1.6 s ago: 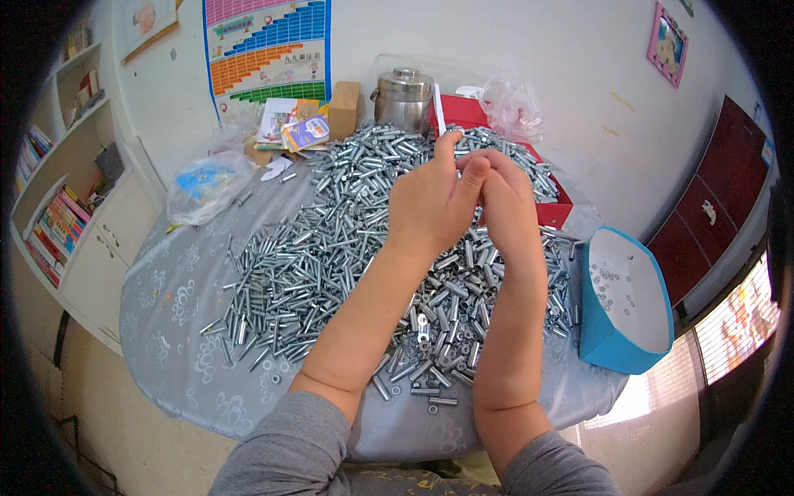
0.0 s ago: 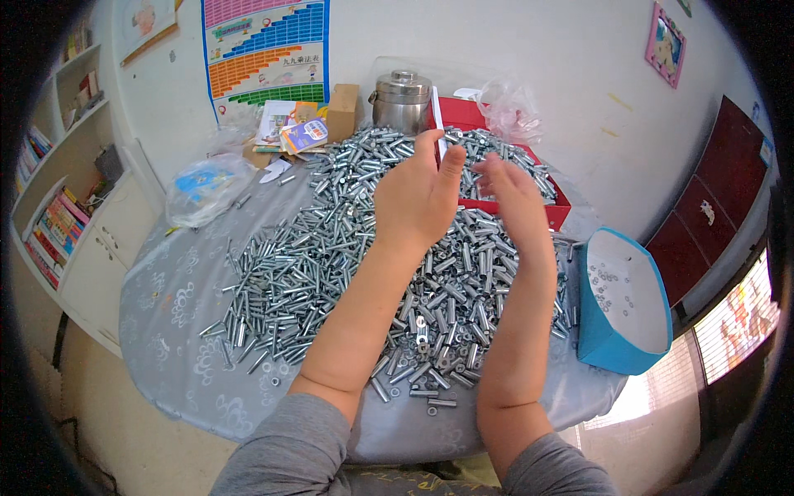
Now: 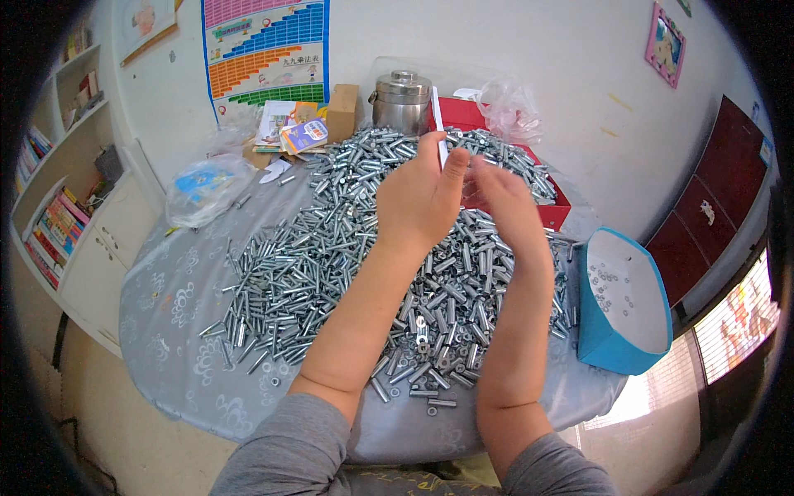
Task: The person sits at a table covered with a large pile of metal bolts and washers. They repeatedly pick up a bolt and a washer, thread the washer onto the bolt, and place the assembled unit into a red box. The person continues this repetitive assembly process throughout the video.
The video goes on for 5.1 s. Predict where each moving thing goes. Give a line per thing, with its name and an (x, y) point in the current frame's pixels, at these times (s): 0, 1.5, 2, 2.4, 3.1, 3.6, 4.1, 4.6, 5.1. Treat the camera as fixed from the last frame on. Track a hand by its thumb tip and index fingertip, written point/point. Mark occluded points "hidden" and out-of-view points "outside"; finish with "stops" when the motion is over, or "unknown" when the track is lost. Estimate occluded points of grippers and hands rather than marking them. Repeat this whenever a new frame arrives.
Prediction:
left hand: (465, 148)/(442, 143) (428, 146)/(385, 133) (420, 134)/(409, 130) (449, 140)/(438, 144) (459, 153)/(452, 155) (462, 156)/(455, 157) (468, 158)/(457, 164) (429, 189)/(403, 187) (435, 213)/(407, 202)
right hand: (472, 166)/(467, 174) (465, 176)/(475, 173) (461, 157)/(467, 157) (486, 155)/(479, 150) (491, 153)/(475, 163) (489, 158)/(471, 171) (495, 151)/(475, 171) (477, 154)/(474, 159) (460, 163)/(455, 169)

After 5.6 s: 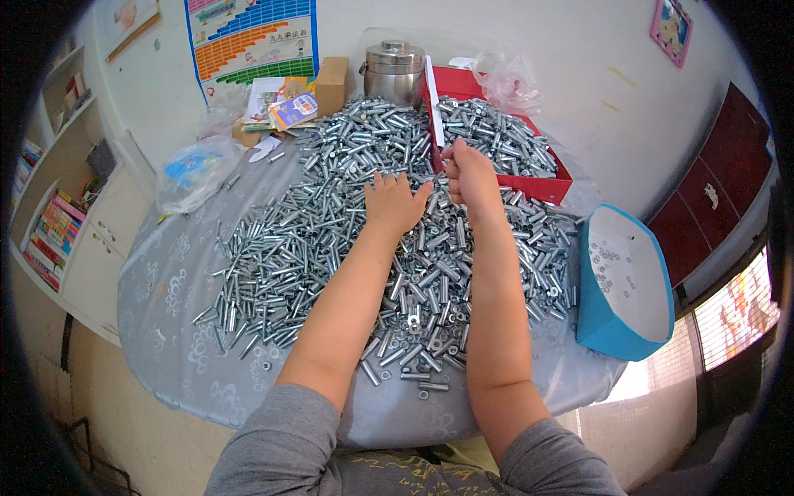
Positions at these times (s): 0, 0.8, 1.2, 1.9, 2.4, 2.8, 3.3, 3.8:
silver sleeve anchor bolt: (448, 154) (447, 163) (448, 156) (441, 163) (450, 171) (452, 168) (449, 165) (456, 154)
left hand: (428, 187)/(399, 175) (430, 185)/(399, 171) (426, 161)/(389, 133) (428, 162)/(390, 134) unknown
right hand: (456, 137)/(443, 153) (446, 148)/(443, 164) (448, 146)/(448, 159) (443, 154)/(442, 163) (457, 159)/(452, 163) (458, 159)/(447, 162) (460, 170)/(445, 160) (455, 151)/(459, 155)

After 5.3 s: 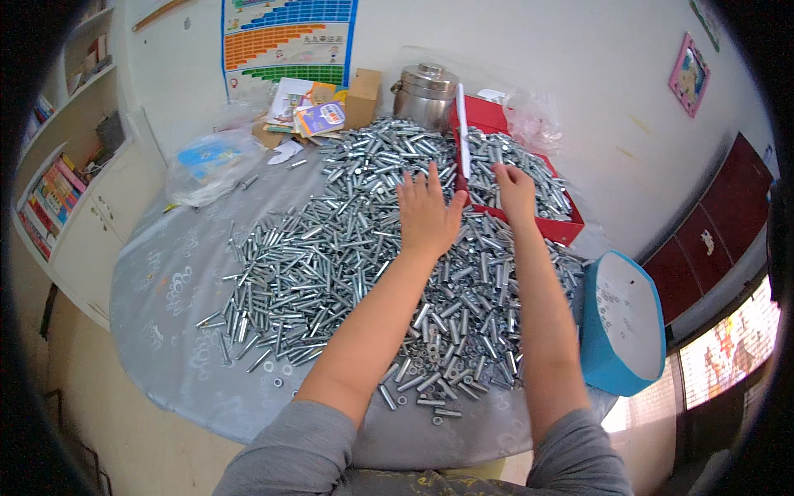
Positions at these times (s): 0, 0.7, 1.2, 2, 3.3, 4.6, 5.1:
silver sleeve anchor bolt: (498, 170) (457, 179) (482, 196) hidden (506, 205) (505, 212) (497, 207)
left hand: (460, 192)/(427, 163) (419, 148)/(469, 189) (462, 156)/(464, 212) (511, 179)/(478, 219) (508, 173)/(472, 222) (514, 174)/(476, 219) (505, 170)/(471, 217)
right hand: (494, 165)/(494, 172) (458, 194)/(458, 214) (505, 183)/(498, 201) (499, 202)/(498, 207) (516, 190)/(498, 183) (515, 188)/(493, 188) (505, 198)/(488, 183)

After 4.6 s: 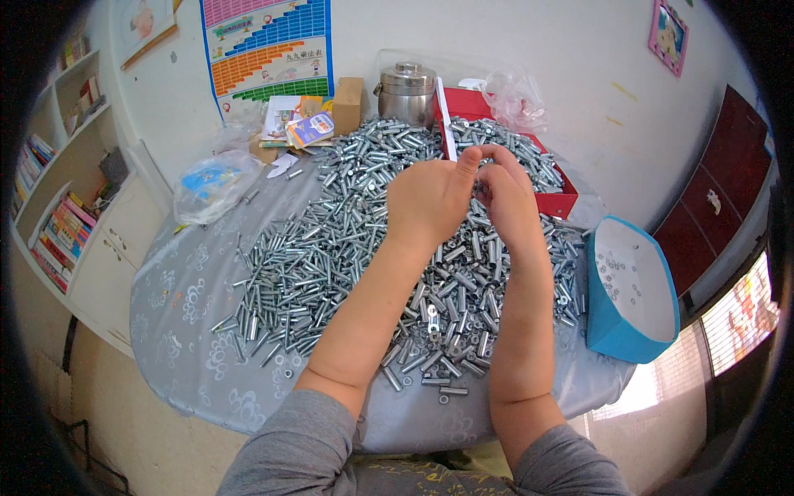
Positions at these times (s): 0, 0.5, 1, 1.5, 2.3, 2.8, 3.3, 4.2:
left hand: (473, 145)/(454, 197) (466, 144)/(449, 195) (464, 144)/(442, 200) (471, 155)/(446, 200) (471, 163)/(441, 183) (464, 156)/(441, 182) (433, 154)/(397, 166) (435, 284)/(415, 238)
right hand: (484, 161)/(466, 165) (478, 172)/(462, 162) (495, 160)/(506, 163) (482, 163)/(491, 182) (467, 208)/(469, 206) (454, 207)/(457, 201) (566, 158)/(572, 153) (538, 167)/(531, 166)

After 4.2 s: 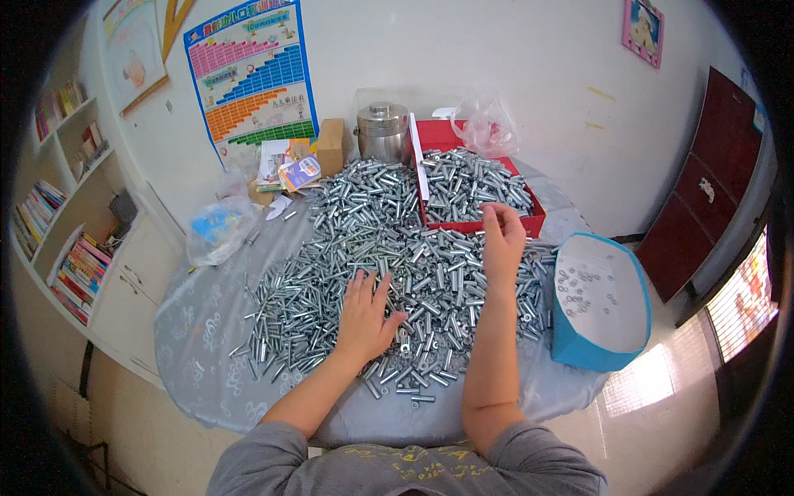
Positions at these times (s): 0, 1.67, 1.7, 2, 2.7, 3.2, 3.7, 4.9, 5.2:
silver sleeve anchor bolt: hidden (456, 228) (454, 231) (420, 218) (384, 221) (406, 247) (405, 261) (402, 257) (397, 259)
left hand: (405, 312)/(387, 275) (410, 350)/(398, 306) (411, 348)/(399, 304) (389, 307)/(378, 274) (373, 228)/(399, 222) (421, 286)/(400, 257) (420, 308)/(396, 272) (414, 300)/(391, 271) (410, 293)/(390, 264)
right hand: (487, 207)/(483, 205) (463, 221)/(457, 217) (463, 224)/(456, 220) (432, 217)/(425, 213) (395, 236)/(395, 226) (405, 247)/(410, 242) (411, 261)/(410, 256) (405, 253)/(404, 236) (403, 251)/(403, 243)

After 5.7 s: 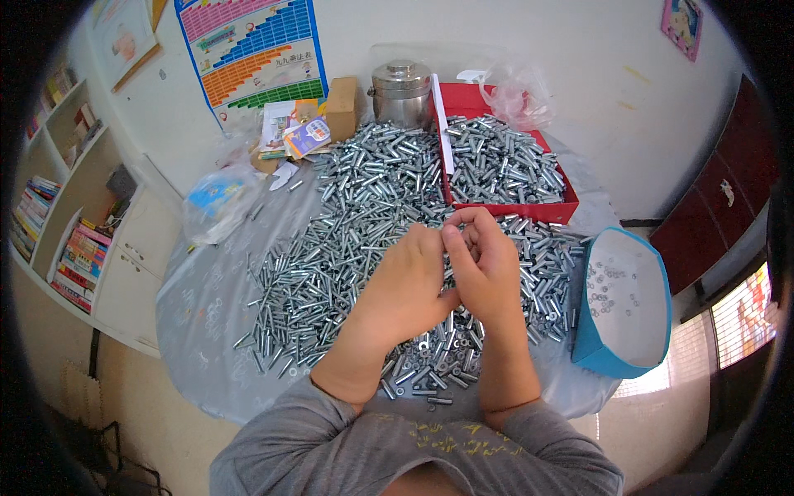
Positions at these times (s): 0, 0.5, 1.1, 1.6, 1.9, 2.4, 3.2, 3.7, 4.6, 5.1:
silver sleeve anchor bolt: (447, 238) (436, 234) (435, 234) (435, 246) (432, 240) (434, 238) (429, 247) (427, 238) (423, 240) (432, 223)
left hand: (454, 288)/(440, 242) (449, 284)/(427, 244) (445, 283)/(422, 244) (436, 284)/(415, 245) (434, 286)/(424, 239) (438, 285)/(424, 241) (434, 280)/(417, 242) (435, 272)/(409, 239) (430, 264)/(404, 235) (433, 264)/(404, 229)
right hand: (451, 230)/(452, 228) (451, 239)/(447, 232) (440, 238)/(437, 228) (439, 250)/(439, 230) (433, 246)/(435, 236) (432, 244)/(434, 236) (441, 234)/(433, 227) (439, 239)/(430, 228) (420, 234)/(424, 243) (437, 221)/(444, 223)

